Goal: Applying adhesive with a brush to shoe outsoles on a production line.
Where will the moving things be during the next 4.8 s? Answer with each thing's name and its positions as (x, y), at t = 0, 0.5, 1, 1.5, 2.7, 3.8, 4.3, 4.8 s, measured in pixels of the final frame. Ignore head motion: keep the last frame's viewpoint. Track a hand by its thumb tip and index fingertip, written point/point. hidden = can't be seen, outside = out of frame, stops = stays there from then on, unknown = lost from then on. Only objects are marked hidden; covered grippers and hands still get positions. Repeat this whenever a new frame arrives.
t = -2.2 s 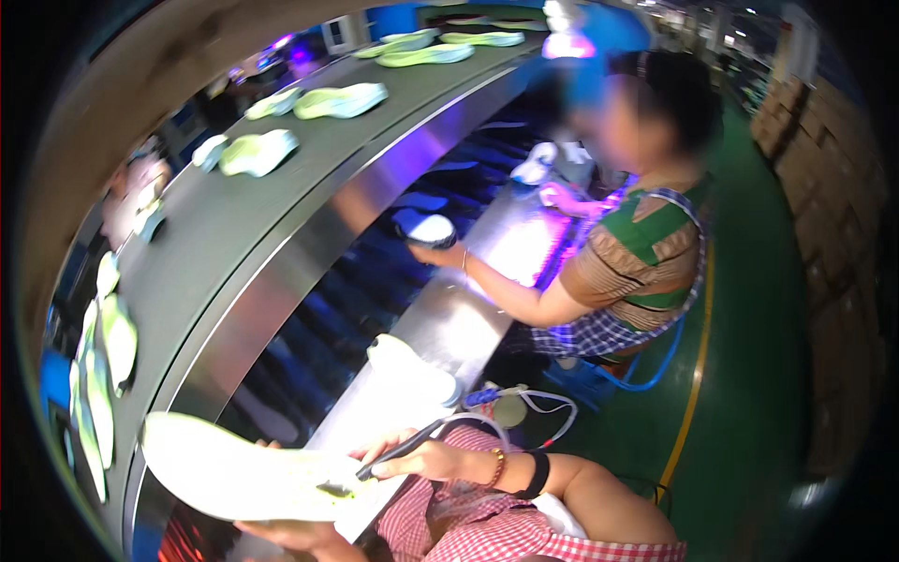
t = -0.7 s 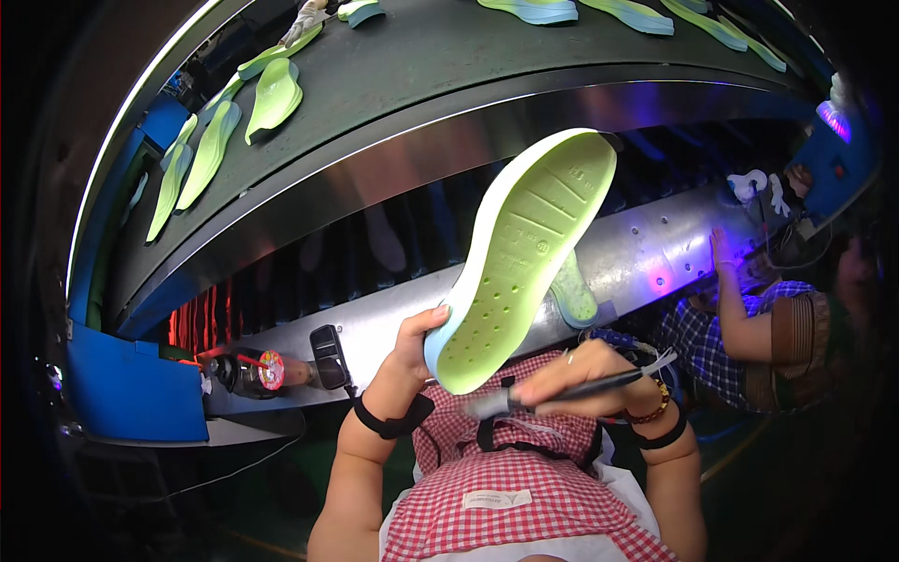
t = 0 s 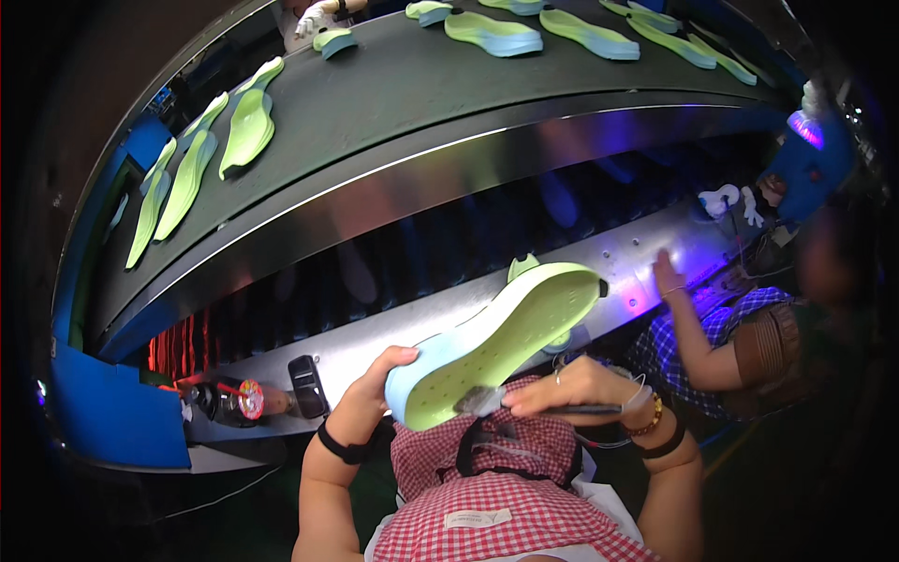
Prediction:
black-handled glue brush: (551, 406) (565, 374) (577, 405) (522, 343) (555, 403) (540, 369) (546, 336) (549, 344)
green and blue shoe sole: (492, 344) (482, 344) (446, 345) (470, 339) (410, 302) (411, 295) (447, 248) (447, 228)
left hand: (413, 349)/(441, 344) (363, 348)/(401, 350) (360, 322)/(408, 322) (415, 315)/(473, 300) (335, 307)/(408, 254) (334, 304)/(406, 247) (399, 308)/(449, 247) (399, 310)/(444, 265)
right hand: (544, 419)/(524, 411) (558, 397)/(546, 384) (558, 416)/(552, 398) (508, 355)/(505, 341) (530, 412)/(518, 398) (525, 390)/(513, 376) (535, 341)/(518, 328) (530, 350)/(520, 334)

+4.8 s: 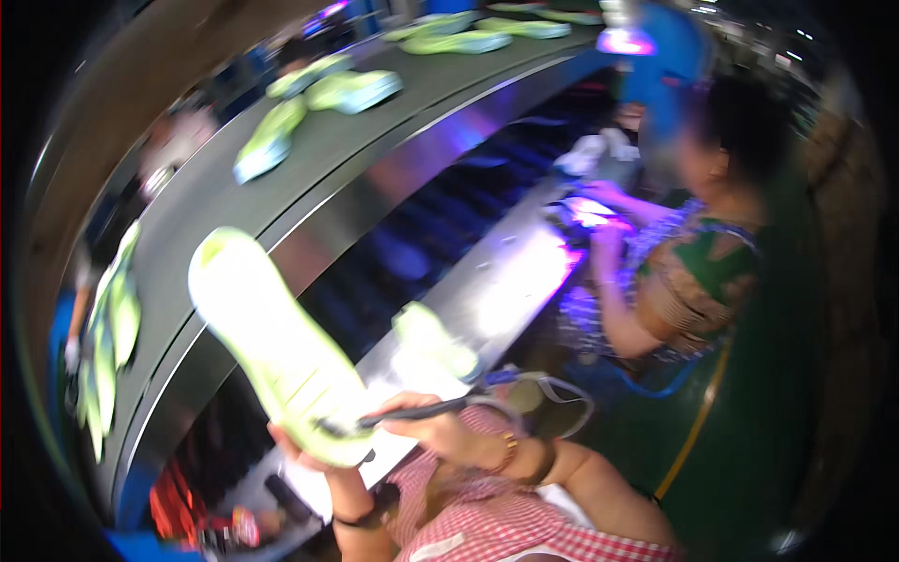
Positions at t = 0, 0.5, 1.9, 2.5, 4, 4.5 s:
black-handled glue brush: (400, 414) (415, 417) (466, 417) (488, 386) (485, 343) (492, 352)
green and blue shoe sole: (278, 348) (308, 329) (408, 387) (398, 386) (301, 134) (301, 134)
green and blue shoe sole: (270, 139) (270, 139) (270, 139) (270, 139) (270, 139) (259, 154)
left hand: (272, 429)/(289, 380) (285, 416)/(314, 370) (345, 409)/(375, 404) (336, 417)/(362, 411) (262, 156)/(291, 160) (261, 196)/(247, 174)
right hand: (383, 427)/(370, 416) (411, 440)/(393, 426) (464, 431)/(444, 431) (484, 393)/(460, 391) (495, 342)/(485, 336) (495, 352)/(485, 348)

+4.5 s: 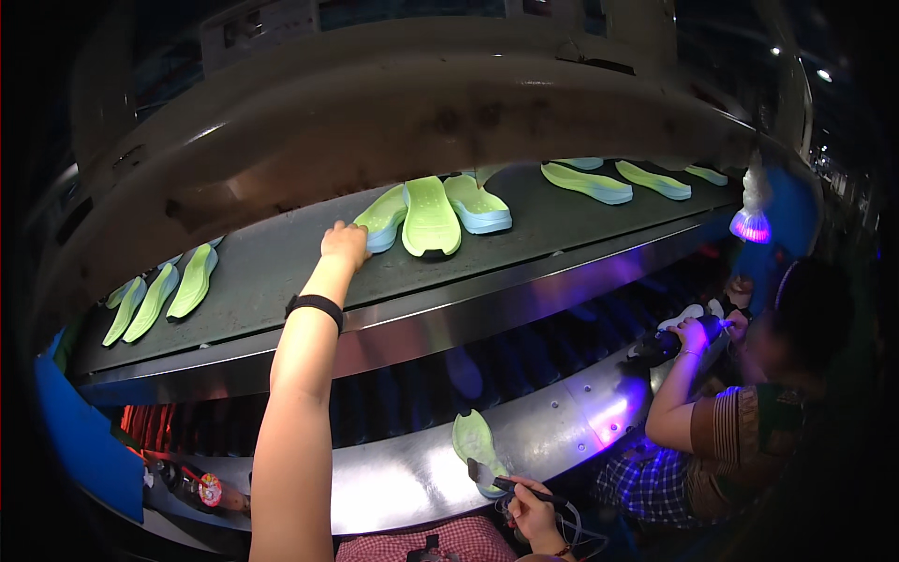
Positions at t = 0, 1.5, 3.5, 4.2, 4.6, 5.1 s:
black-handled glue brush: (515, 486) (466, 465) (459, 511) (441, 495) (448, 493) (459, 512)
green and blue shoe sole: (382, 218) (425, 487) (338, 441) (340, 444) (341, 443) (337, 436)
left hand: (370, 256)/(364, 230) (376, 470)/(438, 466) (295, 447)/(350, 415) (286, 443)/(328, 412) (285, 442)/(328, 409) (279, 443)/(331, 403)
right hand: (519, 487)/(512, 481) (459, 470)/(455, 455) (430, 513)/(420, 497) (427, 507)/(422, 493) (428, 504)/(425, 490) (449, 520)/(439, 506)

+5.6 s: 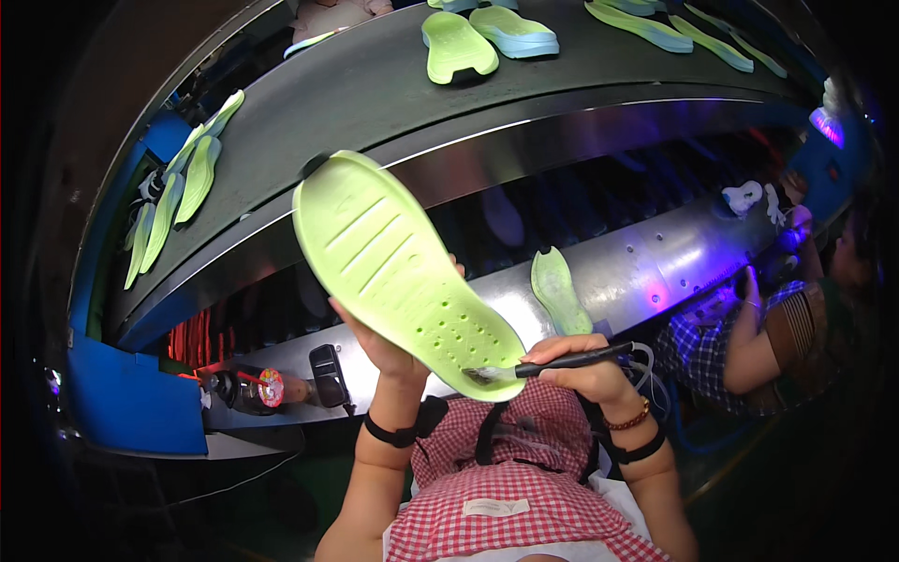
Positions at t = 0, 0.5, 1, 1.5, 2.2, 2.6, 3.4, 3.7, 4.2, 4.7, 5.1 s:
black-handled glue brush: (555, 362) (546, 382) (572, 389) (584, 391) (551, 343) (559, 405) (567, 405) (571, 358) (547, 401) (553, 386) (560, 400)
green and blue shoe sole: (405, 275) (521, 270) (523, 334) (495, 337) (490, 336) (459, 316) (438, 298) (431, 277) (461, 238) (478, 219) (497, 218)
left hand: (336, 308)/(411, 252) (443, 327)/(487, 302) (462, 339)/(487, 340) (396, 337)/(432, 341) (430, 305)/(492, 286) (394, 308)/(444, 279) (361, 301)/(429, 254) (355, 282)/(403, 241) (407, 317)/(472, 280) (410, 298)/(468, 266) (415, 286)/(472, 260)
right hand: (543, 379)/(532, 363) (534, 400)/(523, 383) (567, 405)/(550, 397) (577, 393)/(564, 385) (537, 355)/(533, 338) (546, 410)/(539, 399) (553, 415)/(543, 400) (561, 375)/(555, 356) (530, 402)/(524, 384) (538, 395)/(528, 374) (546, 416)/(535, 400)

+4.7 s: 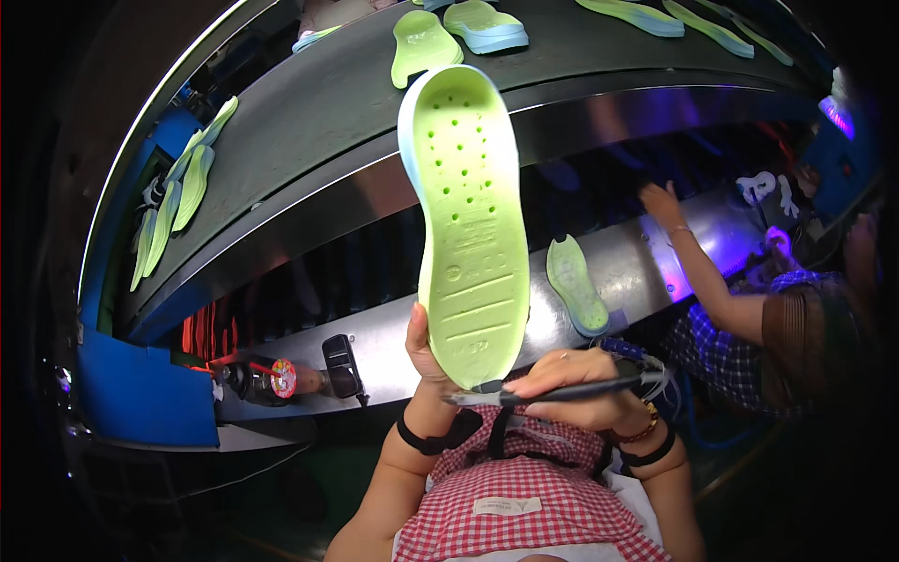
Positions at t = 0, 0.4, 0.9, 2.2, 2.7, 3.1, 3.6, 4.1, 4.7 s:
black-handled glue brush: (548, 393) (555, 408) (566, 402) (578, 343) (625, 352) (654, 313) (638, 325) (641, 329) (641, 337)
green and blue shoe sole: (468, 228) (487, 227) (561, 300) (550, 317) (532, 279) (530, 18) (462, 22) stops
green and blue shoe sole: (486, 27) (486, 27) (486, 27) (486, 27) (486, 27) (486, 27) (465, 16) outside outside
left hand: (405, 304)/(464, 270) (411, 292)/(467, 264) (483, 311)/(518, 315) (482, 333)/(520, 334) (469, 309)/(499, 299) (493, 39)/(530, 45) (499, 69)/(479, 40) (662, 86)/(621, 53) (603, 17)/(571, 10)
right hand: (534, 401)/(523, 382) (541, 422)/(530, 407) (566, 414)/(545, 406) (574, 356)/(560, 341) (636, 351)/(627, 338) (664, 319)/(658, 305) (646, 326)/(635, 315) (644, 331)/(637, 320) (641, 334)/(634, 325)

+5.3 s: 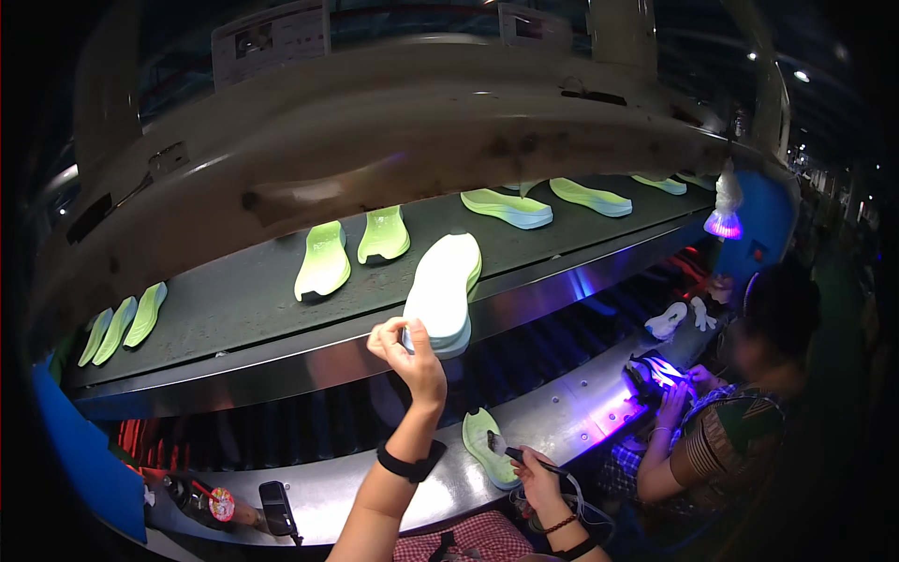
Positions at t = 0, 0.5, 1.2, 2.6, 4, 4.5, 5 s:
black-handled glue brush: (523, 455) (533, 458) (463, 455) (456, 494) (472, 493) (467, 524) (482, 517)
green and blue shoe sole: (442, 292) (428, 470) (429, 486) (400, 471) (356, 428) (448, 446) (434, 492)
left hand: (429, 320)/(412, 320) (386, 453)/(447, 450) (382, 475)/(439, 466) (353, 465)/(402, 444) (303, 439)/(357, 409) (394, 473)/(434, 460) (405, 486)/(438, 500)
right hand: (527, 457)/(524, 449) (531, 461)/(532, 452) (455, 459)/(449, 448) (445, 510)/(434, 493) (467, 507)/(458, 494) (464, 534)/(450, 525) (489, 526)/(478, 523)

